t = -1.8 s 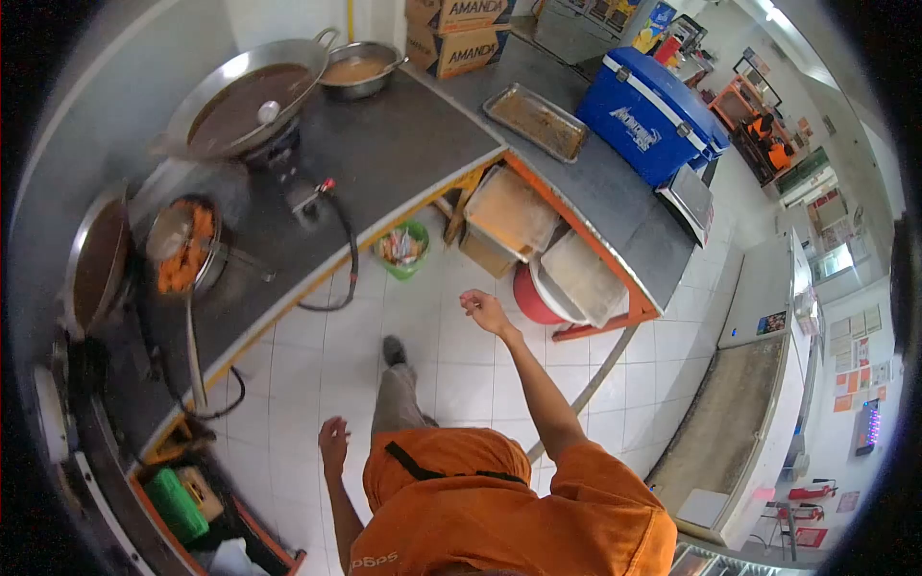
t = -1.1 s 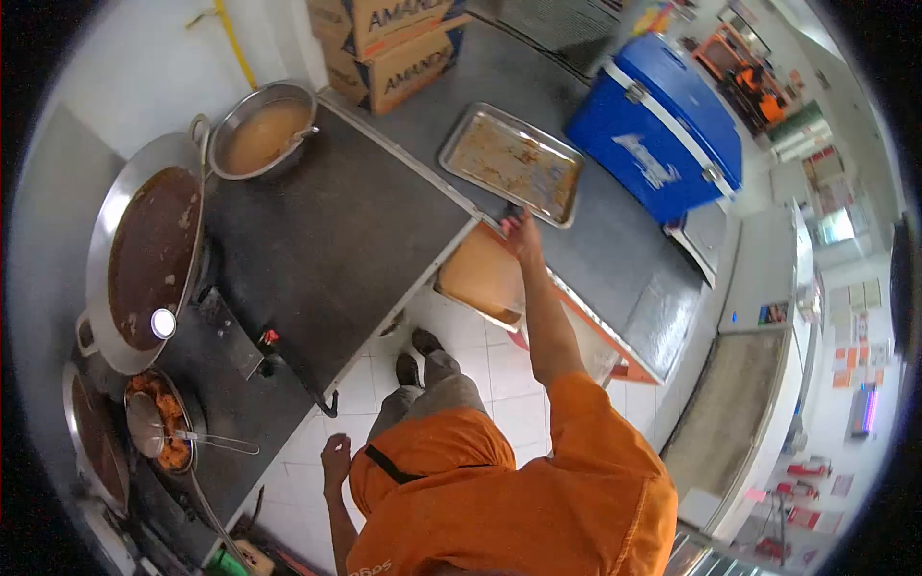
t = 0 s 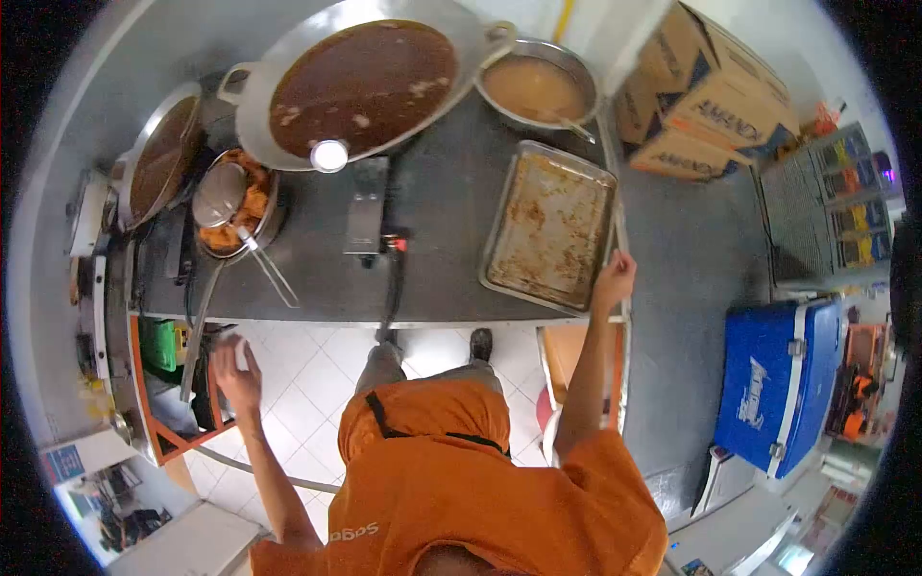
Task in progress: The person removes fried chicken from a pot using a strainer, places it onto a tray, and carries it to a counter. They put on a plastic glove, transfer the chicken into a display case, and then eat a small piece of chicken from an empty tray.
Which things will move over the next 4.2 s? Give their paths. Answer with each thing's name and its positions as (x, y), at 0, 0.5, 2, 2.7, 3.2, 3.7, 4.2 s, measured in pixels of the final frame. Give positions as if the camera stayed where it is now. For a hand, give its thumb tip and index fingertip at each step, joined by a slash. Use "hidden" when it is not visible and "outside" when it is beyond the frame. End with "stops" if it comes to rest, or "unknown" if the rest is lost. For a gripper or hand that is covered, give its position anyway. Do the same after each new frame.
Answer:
large long-handled mesh strainer: (233, 203) (238, 203) (509, 251) (551, 228) (563, 211) (563, 219) (560, 231)
small wire-handled skimmer: (219, 194) (219, 194) (540, 243) (609, 221) (625, 214) (623, 227) (627, 229)
batch of fried chicken: (242, 206) (242, 206) (491, 259) (536, 230) (551, 220) (553, 221) (554, 214)
left hand: (242, 346)/(238, 338) (220, 284)/(218, 291) (441, 358)/(415, 366) (502, 234)/(507, 262) (517, 191)/(519, 226) (560, 185)/(556, 220) (636, 173)/(621, 213)
right hand: (616, 251)/(617, 253) (262, 292)/(272, 256) (548, 408)/(569, 389) (600, 355)/(610, 342) (607, 340)/(601, 334) (585, 360)/(587, 357) (602, 349)/(601, 347)

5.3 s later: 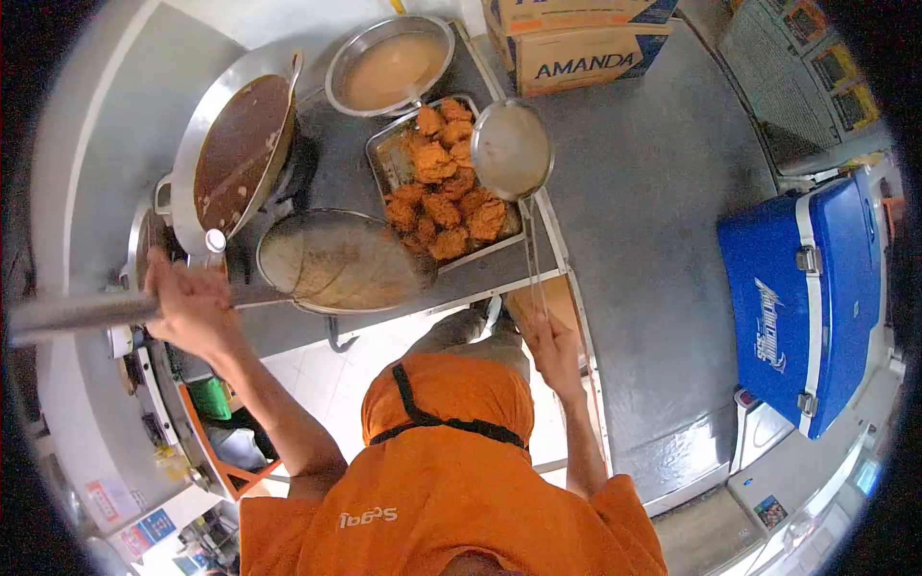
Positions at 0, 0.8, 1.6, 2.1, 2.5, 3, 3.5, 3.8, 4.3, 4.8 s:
large long-handled mesh strainer: (344, 261) (185, 327) (187, 289) (200, 295) (197, 289) (198, 289) (169, 287) (161, 282) (175, 283) (199, 283)
small wire-handled skimmer: (511, 148) (175, 309) (153, 237) (269, 88) (255, 145) (191, 194) (173, 220) (186, 260) (216, 273) (207, 270)
left hand: (155, 252)/(181, 282) (128, 430)/(146, 428) (135, 344)/(137, 346) (184, 407)/(190, 395) (197, 394)/(201, 382) (193, 378)/(204, 373) (181, 388)/(186, 383) (176, 384)/(177, 380) (187, 381)/(188, 378) (208, 375)/(215, 368)
right hand: (538, 315)/(532, 326) (255, 399)/(247, 375) (197, 337)/(190, 317) (290, 156)/(279, 130) (230, 204)/(234, 203) (174, 257)/(178, 254) (164, 289)/(166, 283) (198, 337)/(190, 320) (247, 347)/(228, 328) (200, 345)/(213, 331)

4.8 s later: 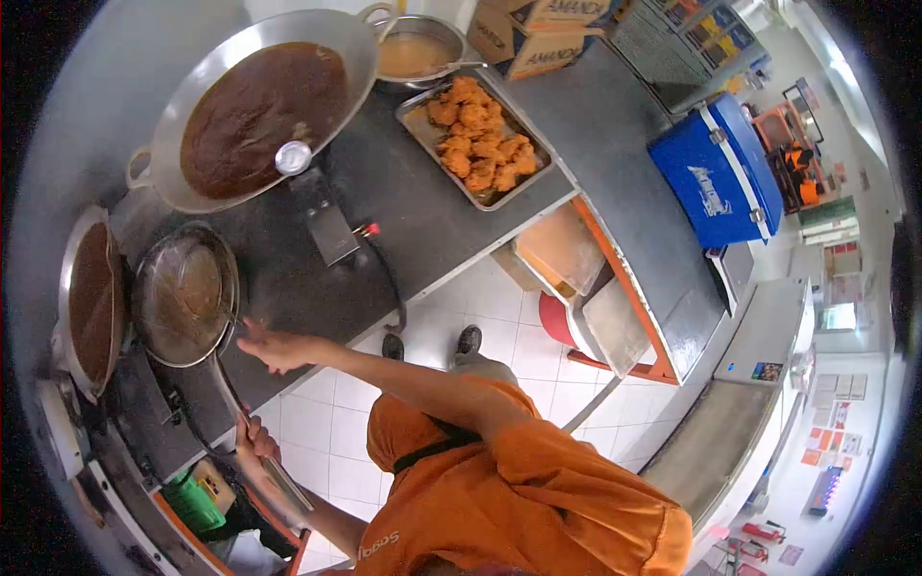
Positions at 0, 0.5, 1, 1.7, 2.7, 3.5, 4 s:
greasy rectangular steel tray: (475, 138) (475, 138) (488, 142) (622, 225) (695, 388) (774, 320) (774, 278)
batch of fried chicken: (478, 137) (478, 137) (489, 135) (626, 222) (698, 386) (776, 317) (774, 275)
left hand: (233, 418)/(243, 403) (290, 396)/(295, 372) (425, 130)/(410, 134) (564, 181)/(554, 198) (683, 318)/(667, 331) (769, 273)/(760, 287) (764, 241)/(756, 254)
right hand: (242, 339)/(246, 327) (509, 221)/(500, 221) (527, 186)/(521, 194) (672, 279)/(654, 283) (709, 453)/(695, 445) (789, 368)/(779, 364) (794, 316)/(784, 313)

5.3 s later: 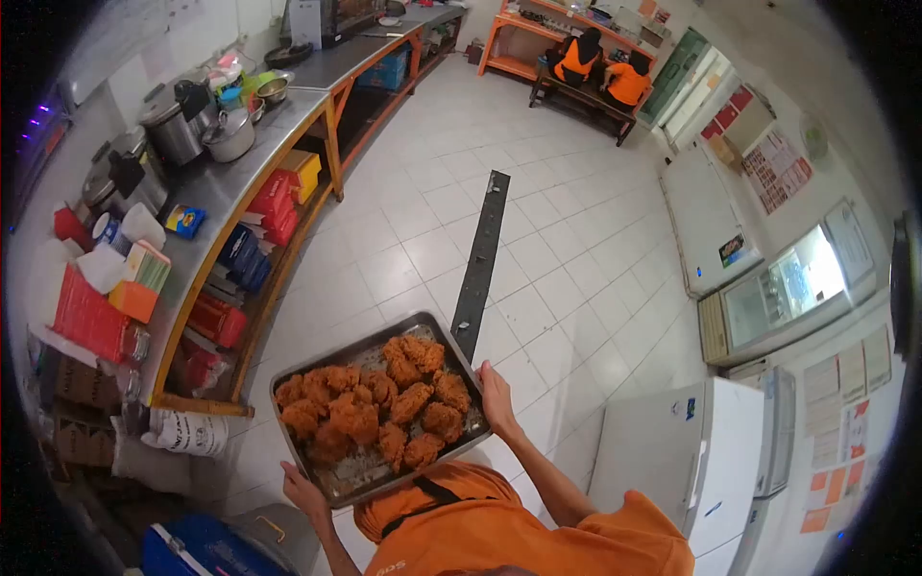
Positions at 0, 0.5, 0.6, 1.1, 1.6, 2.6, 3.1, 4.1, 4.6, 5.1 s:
greasy rectangular steel tray: (382, 409) (372, 194) (366, 170) (343, 98) (343, 67) stops
batch of fried chicken: (377, 406) (367, 199) (362, 175) (340, 102) (341, 71) stops
white-handled knife: (383, 35) (383, 35) (383, 35) (383, 35) (383, 35) (386, 35) (355, 26) (352, 23) stops
left hand: (279, 461)/(302, 482) (291, 206)/(297, 226) (293, 181)/(300, 198) (294, 100)/(294, 112) (316, 66)/(319, 76) (337, 63)/(336, 73) (329, 66)/(328, 74) stops
right hand: (490, 362)/(477, 381) (446, 157)/(439, 176) (434, 132)/(429, 151) (390, 67)/(386, 81) (373, 42)/(373, 52) (401, 32)/(402, 30) (368, 20)/(367, 18) (363, 16)/(360, 15) stops

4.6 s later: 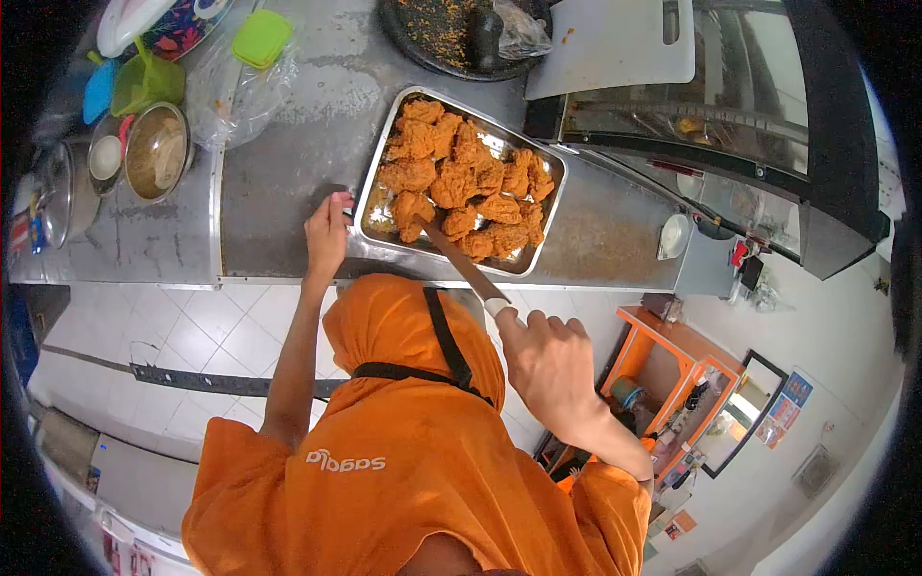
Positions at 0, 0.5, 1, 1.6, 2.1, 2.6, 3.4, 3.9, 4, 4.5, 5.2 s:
white-handled knife: (467, 269) (487, 274) (464, 26) (457, 50) stops
clear plastic glove: (520, 30) (520, 30) (520, 30) (517, 21) (510, 77) (479, 126) (411, 217) (453, 215) (434, 220) (475, 244) (681, 249)
left hand: (336, 195)/(348, 197) (333, 195)/(344, 197) (356, 193)/(357, 191) (371, 194)/(366, 191) (489, 100)/(485, 99) (498, 195)/(510, 180) (463, 279)/(462, 262) (453, 266)/(451, 249) (476, 286)/(480, 273) (502, 321)/(515, 309) (552, 300)/(552, 272)
right hand: (526, 337)/(519, 315) (545, 328)/(560, 317) (480, 59)/(462, 59) (516, 50)/(527, 48) (528, 117)/(529, 102) (485, 165)/(474, 136) (448, 265)/(430, 238) (508, 254)/(505, 247) (442, 268)/(433, 251) (535, 228)/(467, 201) (705, 241)/(701, 235)

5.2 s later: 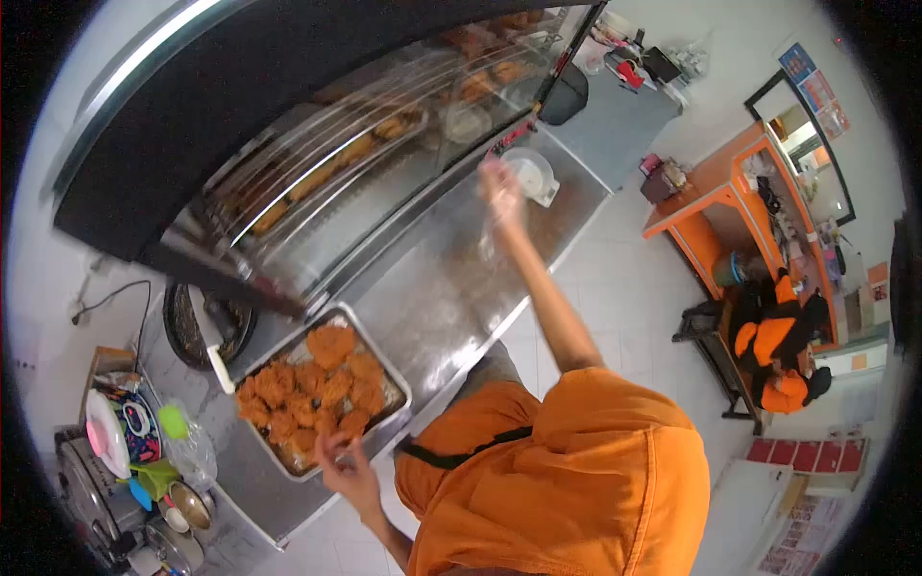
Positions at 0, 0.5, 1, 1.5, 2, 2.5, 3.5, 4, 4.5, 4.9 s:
clear plastic glove: (500, 199) (559, 87) (543, 95) (569, 139) (597, 169) (608, 131) (511, 218) (450, 243) (310, 455) (341, 453)
sliding glass door with red handle: (483, 94) (507, 79) (408, 120) stops
shiny steel tray with a few chicken pieces: (490, 79) (490, 79) (475, 88) (500, 88) (502, 108) (529, 139) (464, 285) (448, 285) stops
small fried chicken piece: hidden hidden hidden hidden (505, 67) (554, 108) (463, 242) (425, 249) (302, 458) (296, 464)
left hand: (357, 443)/(324, 433) (472, 328)/(444, 315) (536, 197)/(522, 176) (541, 140)/(535, 146) (518, 137)/(520, 142) (542, 186)/(543, 192) (528, 317)/(529, 323) (407, 428)/(407, 419) (283, 479)/(291, 471) (287, 483)/(296, 474)
right hand: (484, 171)/(486, 167) (551, 66)/(556, 62) (530, 70)/(529, 78) (558, 105)/(553, 121) (576, 139)/(570, 164) (590, 109)/(589, 122) (487, 226)/(486, 215) (431, 257)/(424, 236) (303, 470)/(280, 458) (324, 462)/(306, 451)

